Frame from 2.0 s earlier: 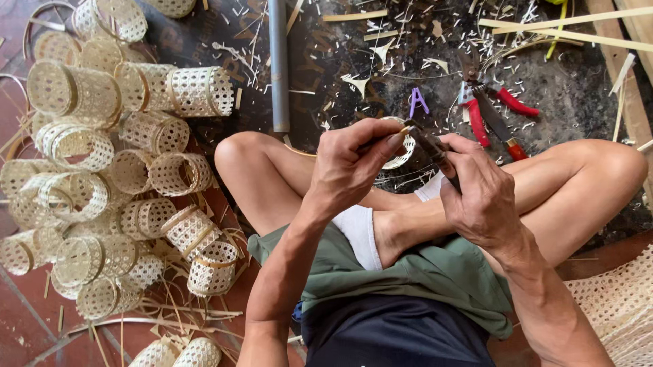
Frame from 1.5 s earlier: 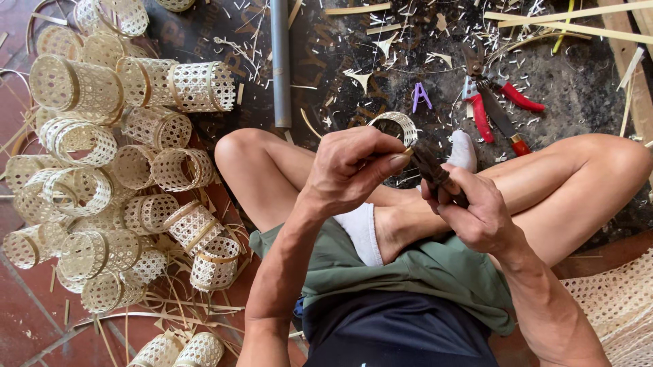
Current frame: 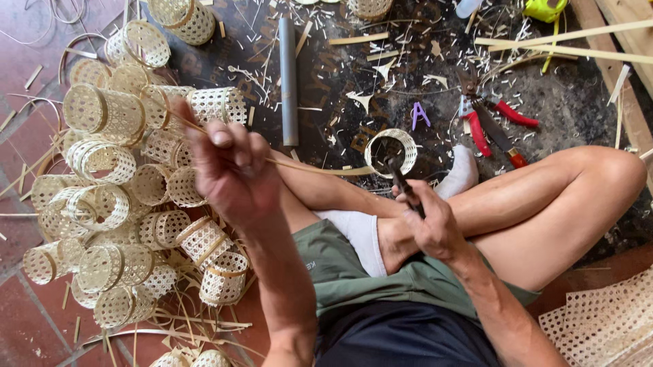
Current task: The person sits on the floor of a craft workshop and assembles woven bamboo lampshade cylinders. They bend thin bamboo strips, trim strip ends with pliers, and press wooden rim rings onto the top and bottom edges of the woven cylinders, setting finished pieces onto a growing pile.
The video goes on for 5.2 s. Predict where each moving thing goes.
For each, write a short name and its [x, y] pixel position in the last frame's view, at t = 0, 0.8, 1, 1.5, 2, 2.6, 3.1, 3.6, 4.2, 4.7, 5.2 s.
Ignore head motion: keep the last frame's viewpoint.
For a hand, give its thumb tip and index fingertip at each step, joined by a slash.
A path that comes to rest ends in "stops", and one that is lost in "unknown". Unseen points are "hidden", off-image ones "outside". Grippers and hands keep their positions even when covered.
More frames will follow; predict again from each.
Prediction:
thin bamboo strip: [286, 164] [308, 179] [311, 167] [403, 150] [306, 165] [304, 147] [313, 154] [318, 151] [405, 177] [386, 130] [384, 127]
small dark pliers: [406, 189] [433, 179] [433, 185] [429, 178] [423, 185] [421, 188] [485, 101] [503, 108] [526, 116] stops
left hand: [193, 137]/[196, 112] [393, 164]/[400, 149] [395, 168]/[402, 157] [393, 161]/[398, 149] [387, 169]/[391, 156] [388, 170]/[382, 166] [258, 117]/[268, 113] [217, 133]/[234, 138] [346, 213]/[352, 206] [372, 189]/[379, 173] [371, 187]/[379, 169]
right hand: [410, 211]/[405, 191] [442, 198]/[436, 186] [445, 215]/[432, 201] [435, 199]/[431, 184] [428, 210]/[419, 191] [430, 207]/[419, 192] [510, 133]/[505, 124] [505, 118]/[510, 111] [478, 208]/[460, 199] [404, 192]/[401, 181] [402, 183]/[402, 176]

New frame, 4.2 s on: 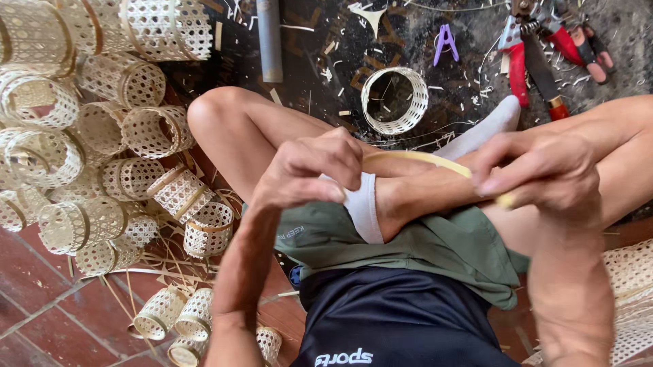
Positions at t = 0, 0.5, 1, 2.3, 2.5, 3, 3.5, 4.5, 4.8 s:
thin bamboo strip: [423, 157] [399, 70] [396, 65] [396, 62] [398, 63] [397, 66] [399, 65] [384, 154] [391, 140]
woven bamboo cylinder: [394, 100] [394, 100] [395, 92] [394, 86] [395, 87] [395, 94] [398, 91] [384, 189] [391, 180]
left hand: [341, 203]/[349, 192] [374, 151]/[385, 131] [373, 146]/[385, 124] [370, 150]/[378, 134] [371, 149]/[379, 132] [372, 145]/[383, 127] [387, 131]/[389, 123] [378, 219]/[391, 193] [384, 194]/[390, 172]
right hand: [514, 205]/[491, 189] [414, 156]/[411, 142] [412, 143]/[413, 134] [393, 125]/[391, 110] [392, 125]/[394, 114] [411, 132]/[409, 123] [406, 128]/[413, 114] [412, 201]/[414, 191] [420, 179]/[415, 167]

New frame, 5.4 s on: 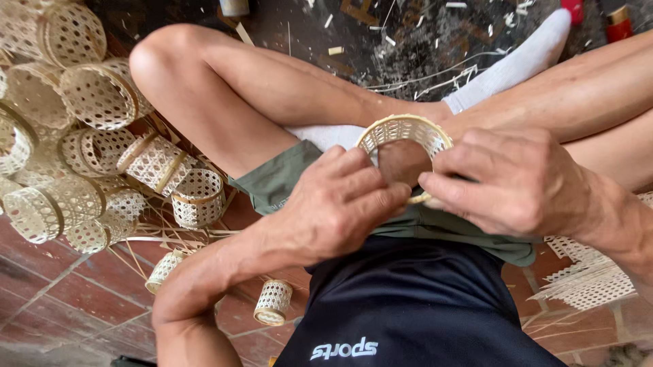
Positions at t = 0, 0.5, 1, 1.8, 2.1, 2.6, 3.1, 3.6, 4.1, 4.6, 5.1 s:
thin bamboo strip: [404, 116] [404, 168] [403, 157] [403, 169] [405, 169] [404, 135] [398, 34] [398, 17] [404, 18] [403, 25] [362, 35]
woven bamboo cylinder: [404, 156] [404, 179] [405, 176] [403, 180] [405, 180] [402, 149] [401, 77] [398, 52] [404, 56] [402, 59] [402, 73]
left hand: [384, 216]/[404, 193] [390, 230]/[398, 215] [397, 230]/[399, 213] [390, 238]/[391, 225] [384, 246]/[403, 222] [384, 224]/[402, 201] [386, 144]/[394, 125] [400, 102]/[397, 96] [412, 104]/[408, 98] [411, 113]/[411, 104] [416, 193]/[421, 190]
right hand: [444, 193]/[434, 178] [436, 219]/[442, 205] [442, 215]/[435, 204] [439, 223]/[437, 212] [443, 228]/[434, 215] [445, 201]/[430, 186] [439, 126]/[425, 115] [438, 91]/[426, 81] [445, 90]/[431, 80] [449, 97]/[434, 85] [433, 133]/[427, 117]

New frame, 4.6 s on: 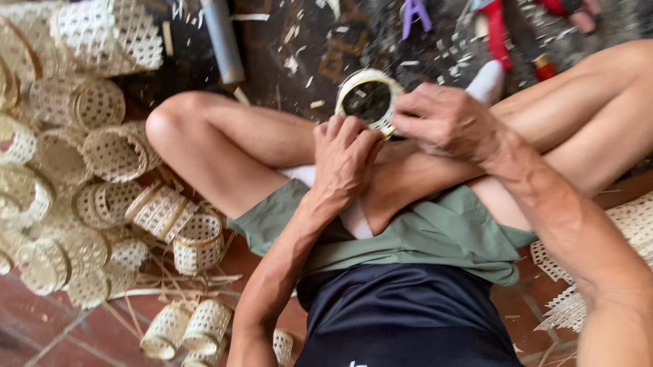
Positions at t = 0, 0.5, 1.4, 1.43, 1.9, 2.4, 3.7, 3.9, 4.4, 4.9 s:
thin bamboo strip: [367, 75] [329, 81] [338, 43] [337, 45] [313, 38] [280, 12] [422, 168] [398, 147] [364, 78] [365, 77]
red-handled pruning shears: [502, 20] [502, 20] [488, 9] [486, 4] [507, 64] [447, 134] [486, 13] stops
left hand: [383, 144]/[382, 135] [389, 204]/[391, 198] [323, 91]/[329, 75] [324, 91]/[330, 74] [348, 95]/[347, 77] [356, 109]/[342, 93] [294, 245]/[310, 236] [357, 247]/[363, 231] [350, 171]/[361, 145] [354, 165]/[364, 143]
right hand: [413, 128]/[398, 119] [402, 156]/[393, 143] [476, 33]/outside [481, 28]/outside [492, 87]/[499, 22] [466, 144]/[447, 74] [578, 166]/[542, 134] [469, 213]/[460, 188] [394, 163]/[391, 148] [390, 151]/[394, 145]

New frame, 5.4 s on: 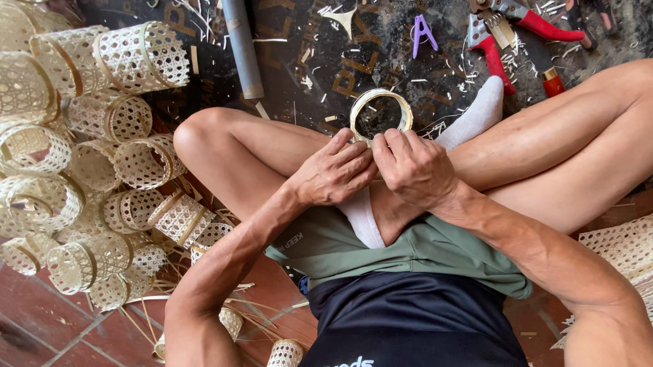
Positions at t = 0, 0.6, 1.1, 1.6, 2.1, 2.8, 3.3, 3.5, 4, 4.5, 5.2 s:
thin bamboo strip: [382, 92] [378, 93] [379, 92] [380, 97] [385, 115] [396, 105] [400, 104] [399, 104] [390, 166] [349, 171] [371, 161]
woven bamboo cylinder: [382, 115] [380, 119] [381, 116] [380, 123] [385, 136] [396, 134] [400, 135] [400, 136] [388, 209] [344, 218] [368, 208]
left hand: [363, 185]/[374, 162] [370, 165]/[377, 151] [385, 149]/[384, 145] [384, 158]/[384, 145] [372, 123]/[369, 117] [376, 135]/[366, 131] [378, 136]/[369, 134] [380, 135]/[371, 130] [389, 248]/[395, 227] [351, 228]/[347, 208] [360, 198]/[358, 181]
right hand: [385, 154]/[384, 134] [400, 150]/[398, 150] [401, 148]/[401, 138] [402, 147]/[397, 135] [405, 120]/[403, 112] [422, 126]/[427, 116] [422, 134]/[427, 115] [421, 133]/[424, 112] [422, 179]/[412, 164] [390, 199]/[377, 192] [408, 170]/[402, 167]

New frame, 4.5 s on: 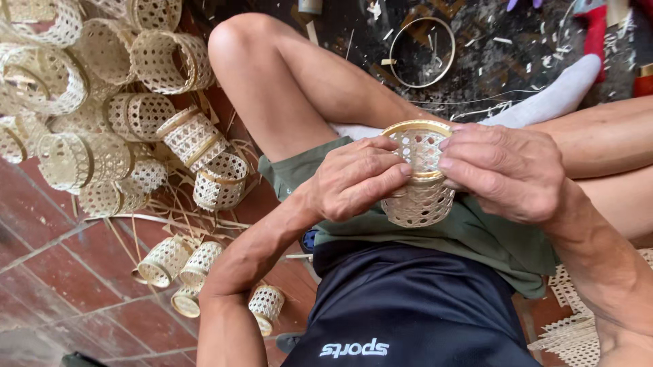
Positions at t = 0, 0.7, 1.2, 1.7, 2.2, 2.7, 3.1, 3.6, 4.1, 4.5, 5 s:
thin bamboo strip: [418, 124] [443, 120] [477, 130] [485, 144] [498, 152] [472, 150] [428, 168] [433, 188] [427, 214] stops
woven bamboo cylinder: [417, 173] [434, 170] [453, 177] [465, 184] [474, 189] [457, 194] [427, 206] [433, 220] [426, 230] [428, 231] [429, 225]
left hand: [400, 190]/[408, 166] [416, 159]/[427, 138] [448, 163]/[460, 125] [469, 193]/[471, 136] [479, 193]/[495, 141] [444, 223]/[443, 175] [411, 251]/[425, 231] [419, 254]/[422, 241] [411, 278]/[418, 257] [403, 277]/[416, 261] [417, 252]/[417, 244]
right hand: [455, 168]/[448, 156] [474, 142]/[479, 134] [489, 160]/[493, 147] [508, 161]/[510, 149] [512, 171]/[536, 176] [520, 196]/[529, 161] [456, 245]/[453, 226] [452, 254]/[464, 238] [449, 269]/[459, 255] [470, 279]/[461, 253] [453, 258]/[466, 253]

